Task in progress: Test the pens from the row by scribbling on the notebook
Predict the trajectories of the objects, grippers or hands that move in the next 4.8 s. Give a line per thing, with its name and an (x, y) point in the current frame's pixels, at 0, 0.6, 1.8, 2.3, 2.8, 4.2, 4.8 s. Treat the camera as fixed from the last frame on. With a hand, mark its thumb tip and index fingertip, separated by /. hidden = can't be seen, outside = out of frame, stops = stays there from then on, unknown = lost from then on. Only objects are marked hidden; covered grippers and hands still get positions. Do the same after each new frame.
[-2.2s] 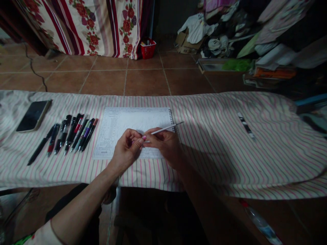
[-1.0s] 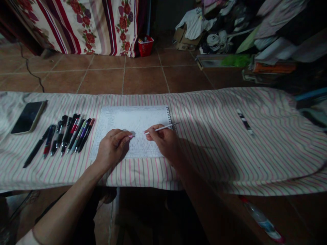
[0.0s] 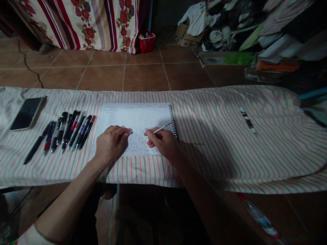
white pen refill: (160, 129) (160, 130) (155, 129) (155, 130) (154, 129) (146, 129) (146, 130)
left hand: (129, 133)/(131, 133) (129, 135)/(131, 134) (135, 135)/(133, 132) stops
right hand: (146, 132)/(145, 136) (146, 132)/(145, 135) (144, 130)/(144, 131) (144, 128)/(144, 131) (143, 129)/(144, 130) (138, 130)/(137, 132) (137, 131)/(136, 134)

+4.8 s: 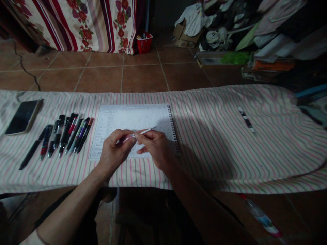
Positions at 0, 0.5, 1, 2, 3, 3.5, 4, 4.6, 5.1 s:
pink pen tip section: (130, 137) (132, 137) (133, 138) (134, 137) (137, 140) (136, 140) (138, 138) stops
left hand: (134, 138)/(133, 138) (133, 138)/(132, 141) (137, 140)/(139, 138) (138, 138)/(135, 137) (141, 141)/(137, 140) (141, 142)/(138, 141) (142, 140)/(142, 140) (140, 140)/(142, 145) (141, 138)/(140, 138)
right hand: (135, 133)/(135, 136) (134, 132)/(135, 136) (140, 127)/(140, 131) (141, 125)/(142, 130) (139, 127)/(142, 134) (139, 128)/(141, 137) (140, 126)/(144, 136) stops

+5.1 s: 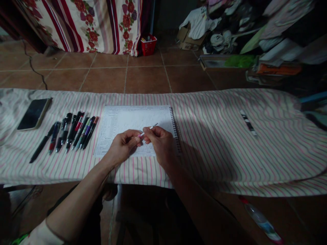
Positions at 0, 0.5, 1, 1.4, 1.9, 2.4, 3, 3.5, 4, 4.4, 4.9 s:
white pen refill: (149, 130) (147, 129) (147, 131) (146, 130) (148, 129) (146, 127) (135, 122) (135, 122) (136, 123) (140, 123) (146, 127)
pink pen barrel: hidden hidden hidden hidden hidden hidden (152, 133) (162, 121) (165, 114) (169, 113) (167, 114)
left hand: (144, 138)/(142, 138) (143, 139)/(140, 140) (144, 138)/(143, 141) (143, 140)/(143, 137) (144, 137)/(146, 138) (144, 134)/(146, 139) (135, 128)/(135, 138) (134, 129)/(134, 138) (135, 130)/(135, 139) (139, 131)/(138, 140) (145, 134)/(142, 144)
right hand: (144, 128)/(145, 135) (142, 128)/(143, 133) (141, 128)/(145, 138) (142, 127)/(145, 135) (143, 126)/(147, 136) (140, 127)/(142, 135) (156, 130)/(157, 126) (155, 124)/(157, 123) (171, 117)/(165, 112) (169, 113)/(166, 111) (168, 113)/(166, 113)

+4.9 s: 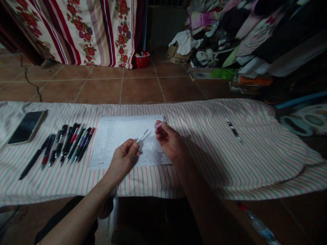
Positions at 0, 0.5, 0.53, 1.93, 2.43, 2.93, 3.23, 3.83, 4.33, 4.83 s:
pink pen barrel: (160, 124) (159, 124) (159, 124) (157, 125) (157, 124) (156, 124) (154, 126) (148, 129) (145, 131) (145, 132)
left hand: (140, 143)/(138, 153) (143, 144)/(141, 154) (143, 144)/(141, 154) (142, 144)/(140, 154) (142, 144)/(140, 154) (142, 145)/(140, 154) (142, 144)/(140, 153) (141, 142)/(140, 151) (142, 140)/(141, 147) (141, 140)/(143, 144)
right hand: (161, 123)/(159, 123) (159, 124)/(156, 124) (159, 124)/(156, 123) (157, 125)/(154, 124) (156, 124)/(153, 124) (155, 125)/(152, 124) (154, 125)/(151, 125) (147, 129)/(144, 129) (143, 132)/(141, 131) (142, 133)/(139, 131)

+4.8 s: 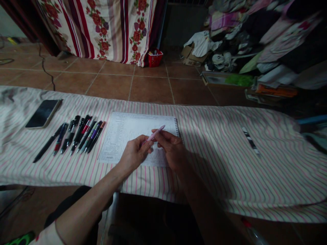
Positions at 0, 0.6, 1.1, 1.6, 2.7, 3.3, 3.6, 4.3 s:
pink pen barrel: (157, 132) (158, 134) (159, 135) (159, 134) (155, 137) (154, 143) stops
left hand: (153, 140)/(153, 145) (153, 143)/(154, 146) (150, 145)/(154, 149) (150, 143)/(154, 144) (150, 144)/(150, 146) (149, 147)/(149, 152) (148, 148)/(149, 148) (148, 150)/(147, 149)
right hand: (155, 133)/(152, 131) (153, 137)/(153, 135) (153, 137)/(154, 138) (153, 137)/(153, 138) (161, 133)/(158, 129) (159, 138)/(158, 140) (157, 138)/(158, 143) (158, 137)/(166, 149)

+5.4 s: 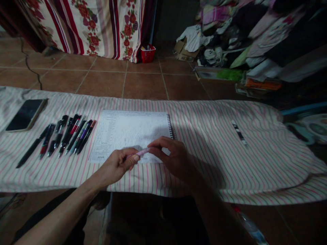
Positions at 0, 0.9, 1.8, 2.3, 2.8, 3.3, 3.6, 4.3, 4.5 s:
pink pen barrel: (144, 151) (145, 152) (148, 149) (146, 149) (146, 150) (147, 151) (149, 143) (148, 144) (146, 145)
left hand: (140, 156)/(137, 165) (142, 157)/(141, 162) (146, 154)/(141, 164) (143, 154)/(141, 158) (142, 156)/(140, 155) (142, 155)/(140, 155) (144, 149)/(142, 157) (145, 150)/(143, 160) (143, 150)/(143, 155)
right hand: (148, 148)/(148, 150) (146, 141)/(153, 157) (152, 145)/(151, 147) (150, 144)/(152, 149) (150, 146)/(154, 157) (149, 141)/(158, 160) (154, 140)/(152, 132) (152, 141)/(150, 139) (150, 141)/(150, 141)

